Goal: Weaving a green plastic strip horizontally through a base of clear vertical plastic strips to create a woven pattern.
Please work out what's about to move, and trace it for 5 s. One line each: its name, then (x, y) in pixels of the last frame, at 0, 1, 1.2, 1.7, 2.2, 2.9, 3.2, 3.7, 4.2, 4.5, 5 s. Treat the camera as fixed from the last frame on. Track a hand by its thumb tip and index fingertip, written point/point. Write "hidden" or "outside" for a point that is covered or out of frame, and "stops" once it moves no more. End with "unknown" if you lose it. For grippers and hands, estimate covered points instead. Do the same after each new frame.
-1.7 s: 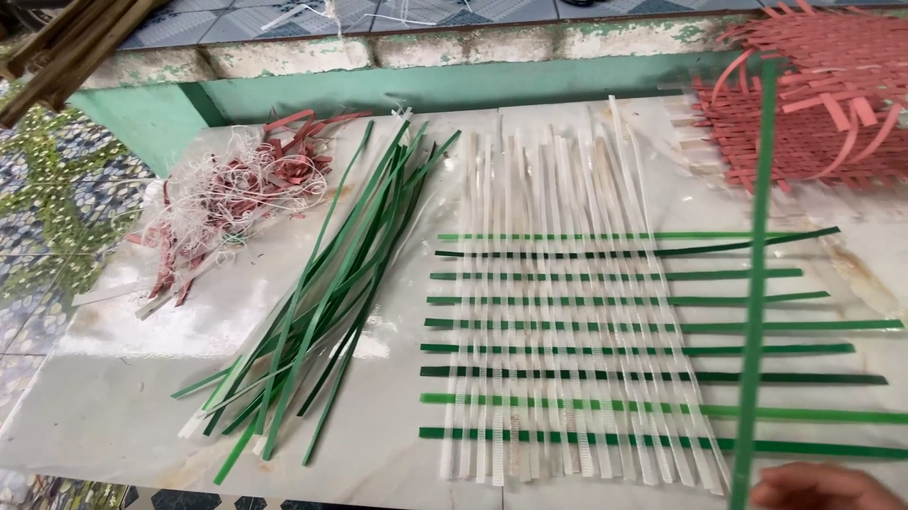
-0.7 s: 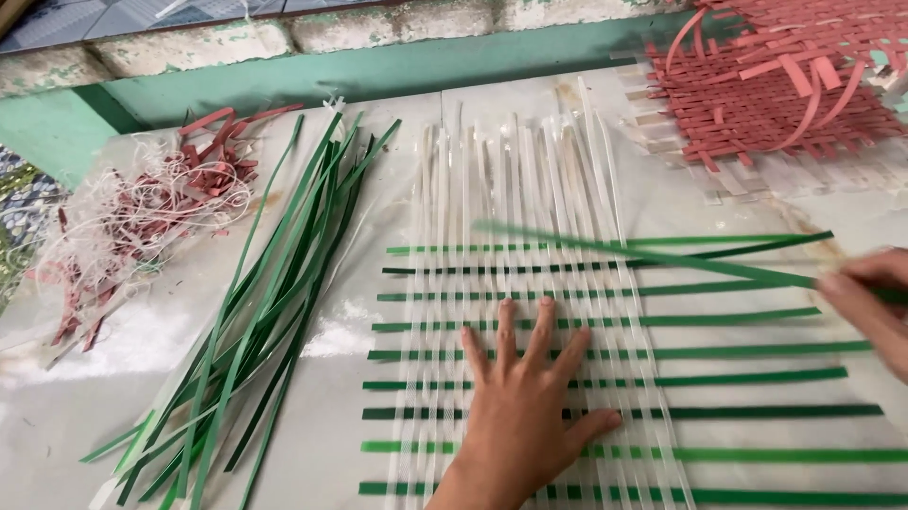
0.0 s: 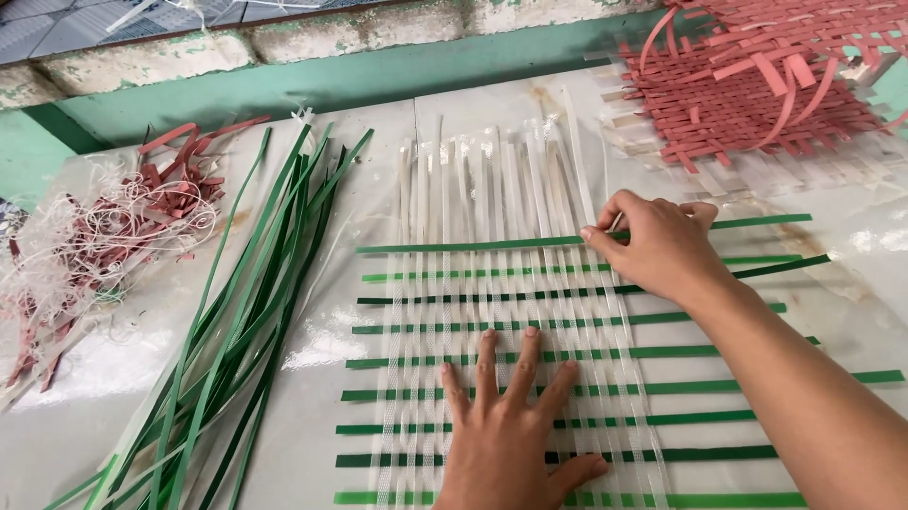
long green plastic strip: (582, 239) (671, 222) (734, 198) (799, 206) (791, 208) (787, 215) (778, 212) (767, 217) (766, 223) (759, 218) (744, 205)
left hand: (612, 466)/(575, 365) (490, 267)/(479, 276) (598, 223)/(575, 212) (612, 259)/(598, 247) (619, 266)/(589, 236) (586, 239)/(584, 226) (587, 249)/(591, 215) (587, 251)/(587, 213) (590, 248)/(587, 210) (589, 254)/(588, 211) (595, 255)/(577, 207)
right hand: (587, 233)/(608, 240) (766, 197)/(771, 187) (690, 201)/(725, 222) (759, 197)/(813, 231) (735, 204)/(791, 233) (728, 213)/(785, 237) (717, 212)/(771, 231) (716, 214)/(732, 234) (709, 220)/(696, 231) (710, 216)/(696, 230) (686, 207)/(704, 230)

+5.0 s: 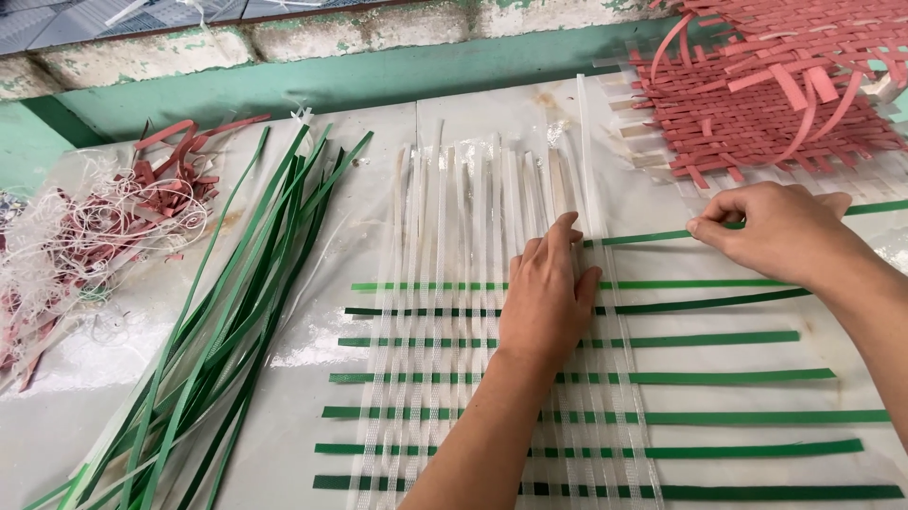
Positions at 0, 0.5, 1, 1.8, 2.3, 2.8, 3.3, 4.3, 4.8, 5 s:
left hand: (592, 270)/(575, 219) (595, 269)/(576, 222) (596, 271)/(572, 230) (573, 264)/(569, 226) (575, 265)/(573, 222) (569, 270)/(567, 222) (571, 266)/(560, 216) (574, 265)/(545, 219) (561, 273)/(549, 217) (560, 267)/(548, 219)
right hand: (690, 223)/(708, 247) (697, 216)/(703, 238) (690, 207)/(699, 232) (691, 228)/(677, 240) (685, 235)/(671, 252) (686, 233)/(671, 250) (684, 236)/(671, 248) (666, 229)/(654, 247) stops

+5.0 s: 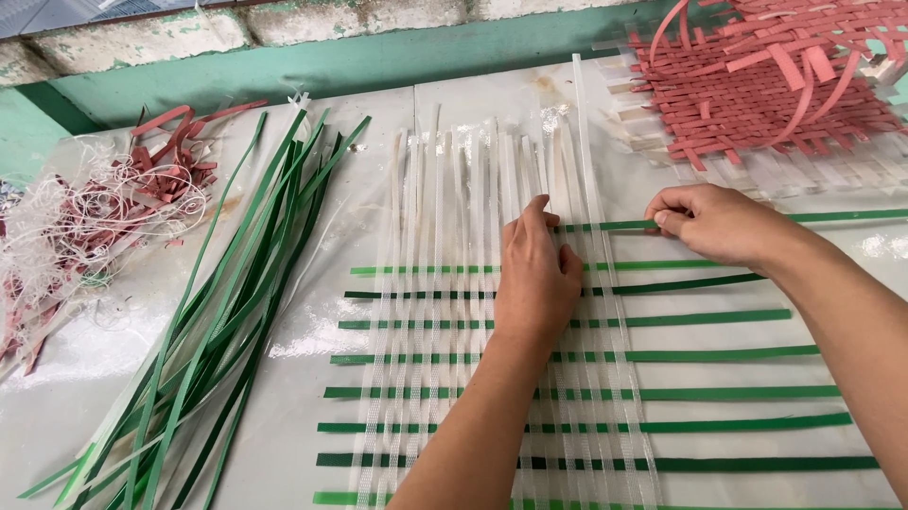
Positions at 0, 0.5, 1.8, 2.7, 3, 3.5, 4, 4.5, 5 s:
right hand: (658, 215)/(648, 231) (667, 212)/(648, 223) (632, 221)/(618, 226) (629, 225)/(619, 225) (624, 219)/(615, 217) (624, 217)/(620, 213) (624, 204)/(622, 206) (624, 207)/(622, 212) (620, 216)/(616, 213)

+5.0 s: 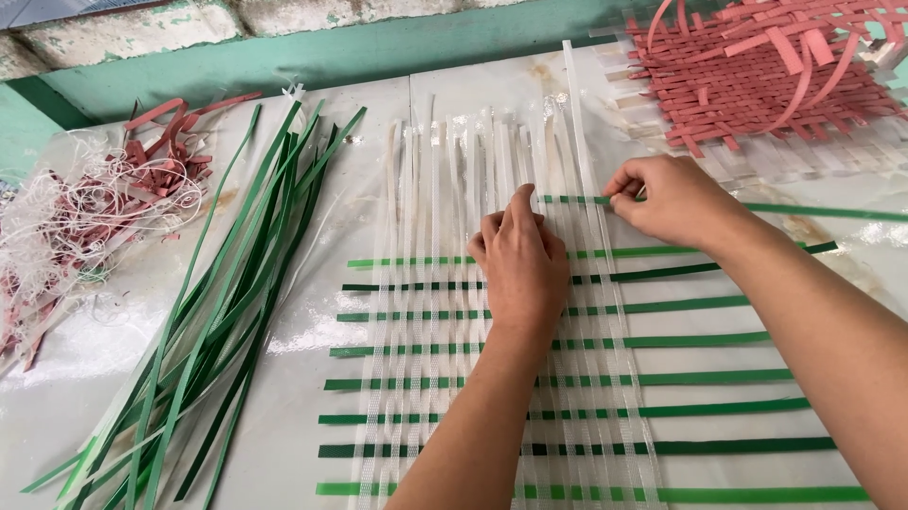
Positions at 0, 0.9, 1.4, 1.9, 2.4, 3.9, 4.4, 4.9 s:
left hand: (540, 243)/(530, 195) (538, 246)/(523, 191) (533, 246)/(527, 194) (514, 245)/(504, 188) (503, 197)/(503, 167) (542, 153)/(534, 191) (530, 190)/(540, 184) (504, 220)/(535, 185)
right hand: (617, 204)/(613, 201) (615, 222)/(607, 207) (634, 222)/(622, 220) (634, 228)/(624, 220) (629, 222)/(623, 218) (633, 227)/(628, 223) stops

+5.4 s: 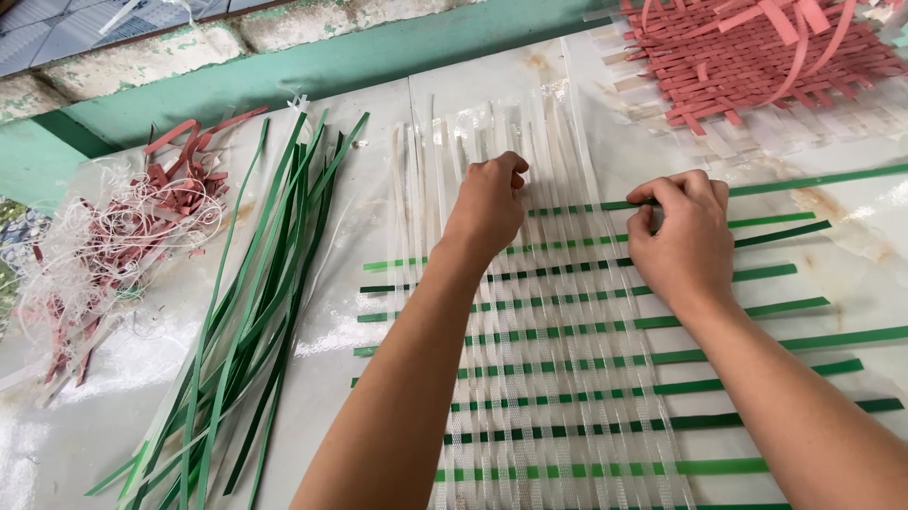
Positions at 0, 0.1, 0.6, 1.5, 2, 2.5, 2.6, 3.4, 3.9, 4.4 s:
left hand: (507, 198)/(523, 173) (500, 191)/(518, 170) (508, 188)/(500, 146) (523, 157)/(523, 174) (502, 166)/(536, 179) (517, 188)/(532, 180) (516, 191)/(536, 175) (506, 209)/(516, 165) (484, 191)/(502, 172) (491, 184)/(500, 166)

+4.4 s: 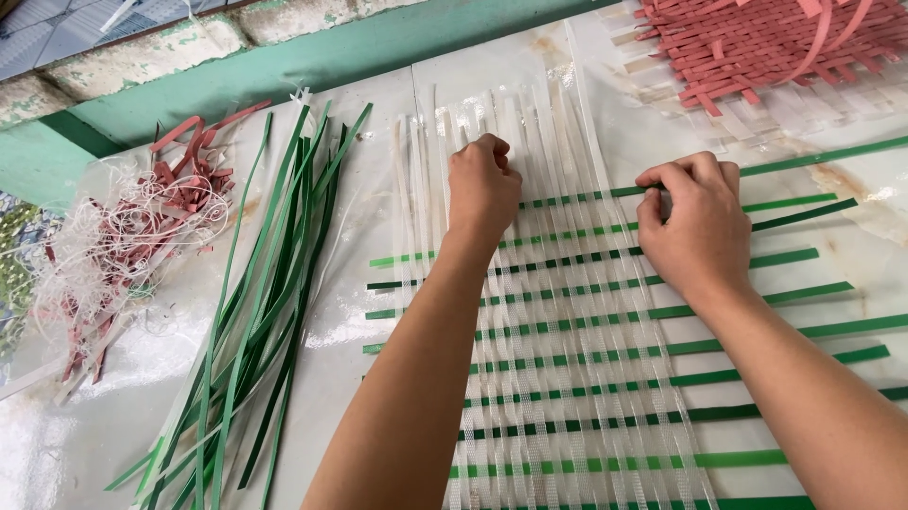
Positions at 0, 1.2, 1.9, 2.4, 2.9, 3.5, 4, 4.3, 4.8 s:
left hand: (497, 173)/(507, 155) (483, 174)/(495, 139) (496, 161)/(500, 134) (489, 155)/(503, 145) (490, 159)/(506, 132) (513, 158)/(505, 162) (499, 155)/(509, 182) (511, 181)/(519, 179) (502, 216)/(530, 159)

